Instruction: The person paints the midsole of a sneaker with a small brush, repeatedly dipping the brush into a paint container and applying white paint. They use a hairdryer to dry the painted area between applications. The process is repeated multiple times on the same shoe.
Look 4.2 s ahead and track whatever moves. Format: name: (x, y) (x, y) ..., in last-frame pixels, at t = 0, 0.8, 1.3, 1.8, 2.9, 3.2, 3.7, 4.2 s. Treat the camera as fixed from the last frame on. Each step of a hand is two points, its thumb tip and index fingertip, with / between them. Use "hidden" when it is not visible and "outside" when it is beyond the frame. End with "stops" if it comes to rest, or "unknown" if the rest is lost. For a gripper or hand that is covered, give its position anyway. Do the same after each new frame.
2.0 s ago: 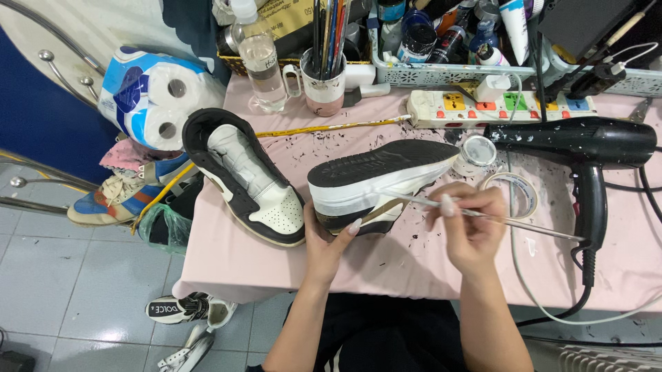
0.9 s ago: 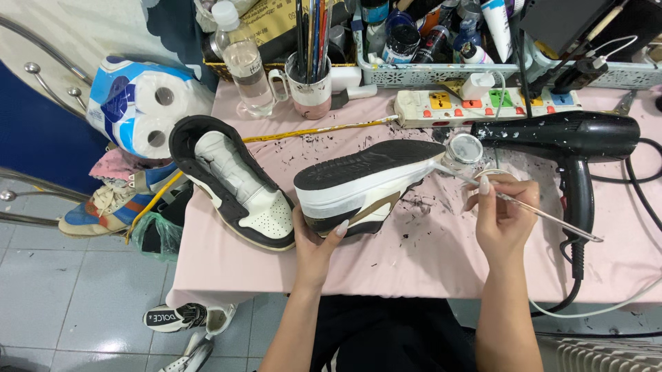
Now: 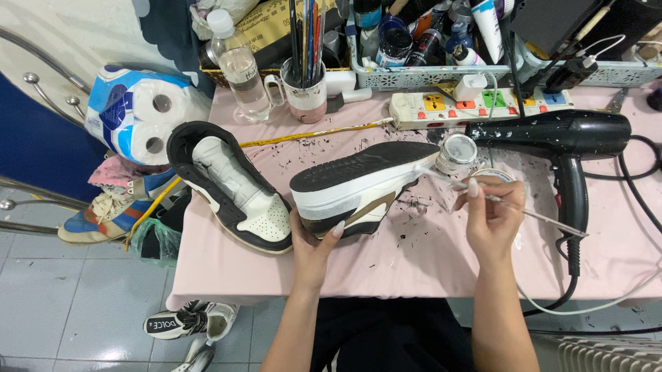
thin clear-handled paintbrush: (504, 203) (480, 214) (482, 216) (480, 221) (495, 147) (556, 140) (505, 152) (552, 159)
right hand: (474, 186)/(486, 187) (444, 195)/(456, 198) (465, 193)/(473, 201) (465, 198)/(467, 208) (481, 142)/(491, 142) (530, 126)/(535, 140) (489, 149)/(498, 152) (549, 144)/(550, 157)

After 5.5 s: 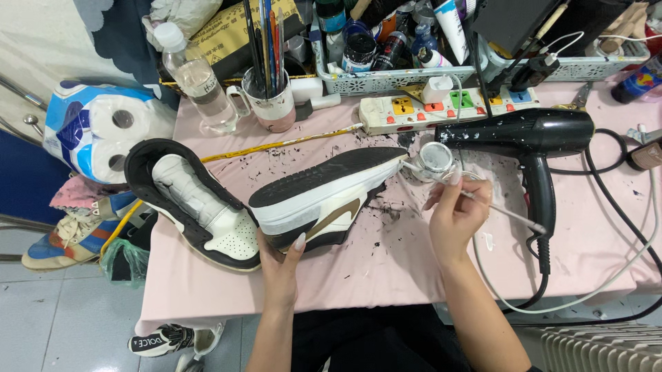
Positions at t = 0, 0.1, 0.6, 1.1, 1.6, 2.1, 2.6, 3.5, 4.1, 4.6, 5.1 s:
thin clear-handled paintbrush: (474, 196) (466, 202) (475, 193) (457, 218) (468, 205) (431, 218) (469, 211) (405, 197) (398, 197) (379, 203) (415, 189)
right hand: (453, 178)/(458, 187) (444, 182)/(450, 190) (454, 176)/(458, 184) (428, 195)/(436, 203) (443, 185)/(448, 194) (403, 199)/(407, 207) (444, 187)/(446, 195) (377, 215)/(392, 211) (368, 219)/(381, 215) (353, 222)/(368, 223) (379, 209)/(391, 206)

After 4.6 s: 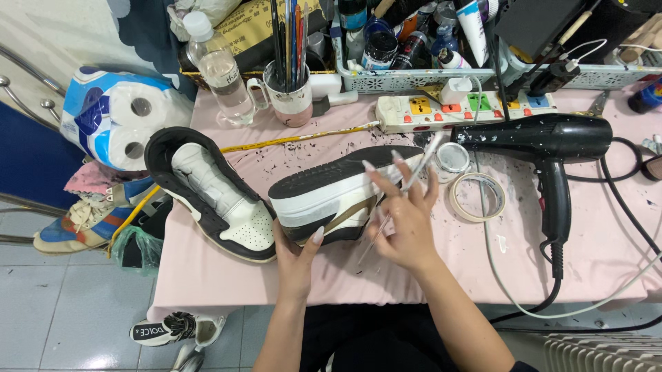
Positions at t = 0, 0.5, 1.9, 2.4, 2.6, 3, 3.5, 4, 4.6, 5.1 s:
white and black sneaker with brown swoosh: (339, 194) (341, 194) (341, 196) (341, 197) (338, 198) (337, 199) (335, 201) (336, 201) (324, 212) (323, 214)
thin clear-handled paintbrush: (400, 198) (437, 186) (431, 222) stops
black hairdryer: (547, 142) (547, 142) (556, 145) (596, 150) (556, 148) (575, 158) (554, 168) (553, 165) (436, 183) (447, 186)
right hand: (376, 215)/(391, 216) (402, 203)/(415, 201) (540, 186)/(547, 185) (564, 210)/(598, 192) (532, 208)/(561, 183) (545, 216)/(578, 191) (529, 225)/(556, 206) (527, 225)/(554, 206) (456, 235)/(473, 213) (460, 230)/(479, 218)

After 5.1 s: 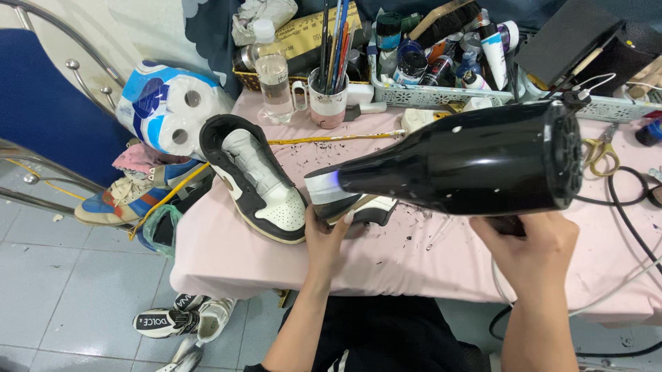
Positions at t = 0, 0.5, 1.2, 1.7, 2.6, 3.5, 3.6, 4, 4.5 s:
white and black sneaker with brown swoosh: (354, 200) (355, 199) (366, 192) (365, 199) (358, 200) (364, 191) (366, 187) stops
black hairdryer: (478, 163) (484, 166) (537, 151) (501, 160) (489, 157) (511, 152) (553, 150) (610, 169) (586, 180)
right hand: (481, 214)/(499, 202) (487, 218)/(505, 201) (521, 206)/(543, 189) (498, 215)/(515, 193) (490, 211)/(505, 192) (504, 206)/(525, 186) (537, 202)/(559, 184) (579, 205)/(587, 211) (495, 220)/(493, 201)

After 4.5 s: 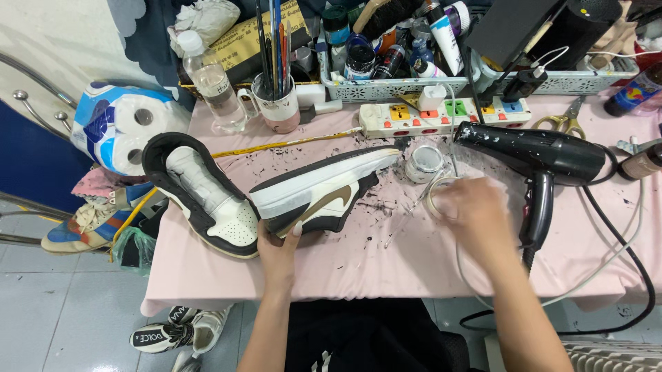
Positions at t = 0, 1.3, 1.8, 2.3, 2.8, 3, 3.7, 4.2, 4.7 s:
thin clear-handled paintbrush: (407, 217) (492, 131) (446, 149) (458, 149) (497, 137) (449, 150) (447, 155) (498, 142) (482, 145)
left hand: (298, 225)/(278, 208) (300, 219)/(279, 204) (298, 221)/(277, 202) (299, 220)/(277, 201) (297, 222)/(276, 205) (297, 222)/(276, 204) (294, 207)/(276, 190) (302, 215)/(277, 194) (299, 218)/(277, 196)
right hand: (445, 213)/(440, 194) (472, 141)/(476, 133) (443, 150)/(451, 141) (443, 155)/(448, 145) (478, 135)/(483, 136) (440, 156)/(444, 148) (439, 163)/(442, 157) (484, 139)/(487, 142) (491, 135)/(493, 147)

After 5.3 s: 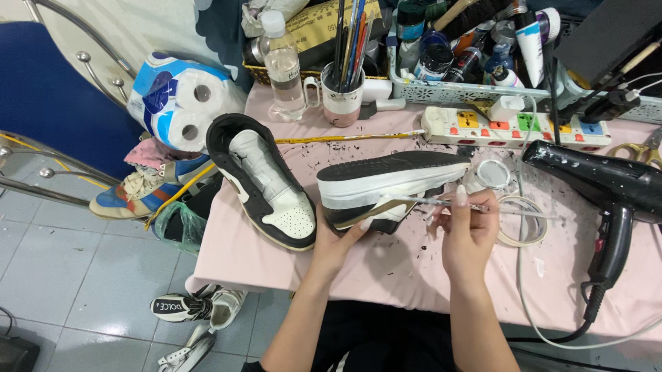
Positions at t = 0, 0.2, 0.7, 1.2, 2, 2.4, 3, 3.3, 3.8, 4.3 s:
thin clear-handled paintbrush: (471, 207) (473, 207) (494, 210) (512, 218) (493, 231) (440, 239) (490, 244) (457, 222) (483, 220) (489, 223)
right hand: (462, 196)/(464, 203) (455, 191)/(460, 202) (479, 189)/(484, 200) (489, 195)/(492, 203) (469, 202)/(472, 211) (426, 216)/(428, 224) (473, 208)/(476, 220) (444, 204)/(447, 213) (464, 197)/(468, 208) (469, 198)/(468, 210)

